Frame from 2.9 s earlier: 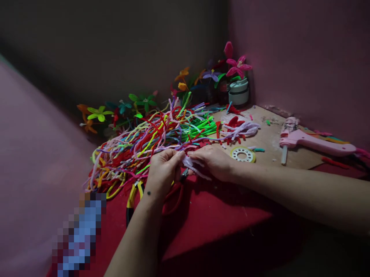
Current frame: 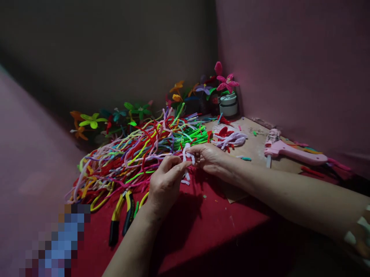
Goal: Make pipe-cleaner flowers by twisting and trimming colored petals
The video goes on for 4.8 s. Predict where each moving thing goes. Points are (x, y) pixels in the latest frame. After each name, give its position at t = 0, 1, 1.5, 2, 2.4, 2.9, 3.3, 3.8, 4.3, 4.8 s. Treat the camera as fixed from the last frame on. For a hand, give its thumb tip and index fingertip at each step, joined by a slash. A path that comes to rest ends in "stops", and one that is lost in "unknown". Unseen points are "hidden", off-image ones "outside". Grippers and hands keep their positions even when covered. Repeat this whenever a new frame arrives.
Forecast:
lavender pipe-cleaner petal: (187, 155) (183, 159) (183, 162) (185, 159) (183, 160) (181, 156) (178, 156) (177, 154) (181, 156) (185, 159)
left hand: (184, 169)/(193, 163) (182, 169)/(181, 173) (183, 173)/(182, 175) (183, 171)/(185, 170) (181, 169)/(183, 158) (180, 169)/(177, 154) (179, 168)/(176, 155) (168, 164)/(163, 151) (176, 168)/(178, 171) (187, 178)/(186, 184)
right hand: (187, 153)/(189, 151) (185, 163)/(184, 163) (184, 168)/(186, 170) (184, 166)/(186, 170) (182, 167)/(183, 168) (181, 163)/(179, 164) (179, 159)/(179, 164) (179, 161)/(177, 158) (183, 159)/(182, 158) (184, 159)/(187, 157)

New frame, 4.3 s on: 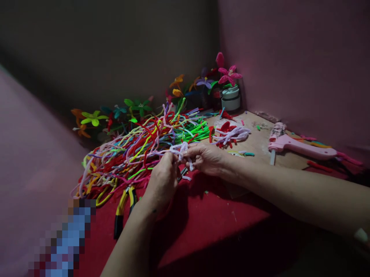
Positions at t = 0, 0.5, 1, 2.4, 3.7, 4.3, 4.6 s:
left hand: (177, 164)/(179, 167) (188, 173)/(187, 180) (187, 173)/(186, 173) (185, 160)/(185, 170) (189, 164)/(186, 167) (179, 160)/(178, 167) (181, 159)/(179, 166)
right hand: (184, 155)/(183, 154) (185, 155)/(188, 153) (184, 155)/(186, 155) (184, 165)/(181, 163) (185, 164)/(183, 167) (177, 154)/(183, 155) (180, 151)/(183, 152)

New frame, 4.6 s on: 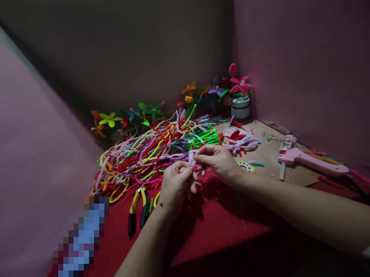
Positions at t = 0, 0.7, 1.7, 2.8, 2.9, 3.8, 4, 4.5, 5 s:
lavender pipe-cleaner petal: (193, 158) (194, 158) (193, 157) (197, 159) (196, 160) (195, 163) (197, 165) (196, 160) (194, 165)
left hand: (195, 165)/(193, 171) (196, 166)/(193, 167) (195, 163)/(193, 163) (199, 165)/(196, 164) (199, 165)/(197, 168) (200, 167)/(197, 175) (202, 169)/(198, 176) (197, 165)/(196, 173) (194, 165)/(193, 164)
right hand: (195, 157)/(197, 159) (195, 161)/(197, 164) (194, 161)/(200, 166) (196, 155)/(200, 161) (195, 157)/(198, 162) (193, 160)/(198, 165) (194, 160)/(201, 167) (193, 162)/(199, 168) (192, 171)/(196, 176)

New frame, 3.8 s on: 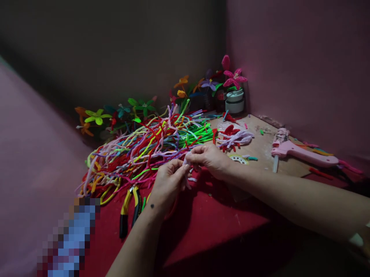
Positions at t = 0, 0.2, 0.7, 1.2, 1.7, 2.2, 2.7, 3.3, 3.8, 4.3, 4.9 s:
lavender pipe-cleaner petal: (187, 160) (190, 162) (189, 156) (186, 162) (184, 169) (185, 169) (187, 154) (183, 160) (183, 167) (183, 167) (186, 154)
left hand: (193, 164)/(190, 173) (195, 165)/(191, 173) (189, 162)/(188, 171) (186, 162)/(186, 161) (185, 163)/(185, 167) (182, 161)/(184, 165) (188, 161)/(183, 160) (185, 160)/(184, 159) (183, 162)/(183, 167) (183, 160)/(181, 166) (186, 163)/(184, 168)
right hand: (186, 156)/(190, 162) (187, 157)/(194, 163) (185, 159)/(192, 165) (184, 169)/(189, 173) (186, 175)/(189, 177) (185, 174)/(191, 177) (187, 162)/(187, 164) (185, 167)/(193, 168) (186, 175)/(191, 176) (186, 172)/(188, 176) (187, 160)/(190, 163)

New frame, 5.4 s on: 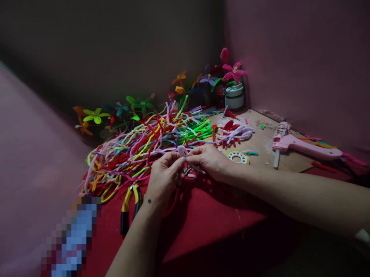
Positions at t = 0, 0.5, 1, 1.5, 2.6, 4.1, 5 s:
lavender pipe-cleaner petal: (183, 153) (185, 154) (188, 156) (180, 156) (179, 163) (181, 167) (186, 153)
left hand: (186, 158)/(185, 160) (187, 158)/(186, 160) (189, 162)/(189, 163) (182, 156)/(183, 155) (186, 164)/(184, 167) (181, 160)/(180, 164) (187, 165)/(183, 172)
right hand: (187, 162)/(191, 166) (188, 156)/(189, 161) (190, 161)/(190, 164) (188, 164)/(191, 170) (184, 172)/(188, 178) (183, 174)/(189, 178) (184, 160)/(190, 167)

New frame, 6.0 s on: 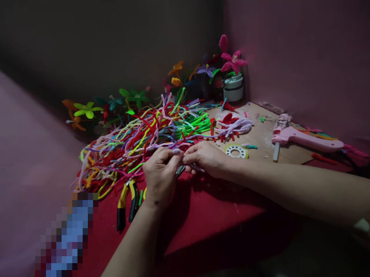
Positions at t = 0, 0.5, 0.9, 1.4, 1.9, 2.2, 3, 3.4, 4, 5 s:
lavender pipe-cleaner petal: (178, 154) (179, 155) (179, 156) (182, 150) (185, 142) (189, 137) (193, 137) (184, 146) (188, 144) (177, 152)
left hand: (182, 154)/(184, 159) (179, 151)/(179, 155) (179, 150)/(180, 154) (183, 153)/(182, 159) (179, 147)/(178, 150) (195, 153)/(197, 156) (199, 157)/(198, 166) (182, 151)/(181, 150) (186, 158)/(187, 161) (168, 146)/(170, 149)
right hand: (185, 163)/(186, 166) (182, 162)/(185, 166) (183, 162)/(183, 161) (183, 160)/(187, 156) (184, 150)/(185, 149) (186, 144)/(189, 145) (187, 140)/(187, 143) (182, 154)/(190, 156) (182, 149)/(189, 153) (180, 160)/(186, 165)

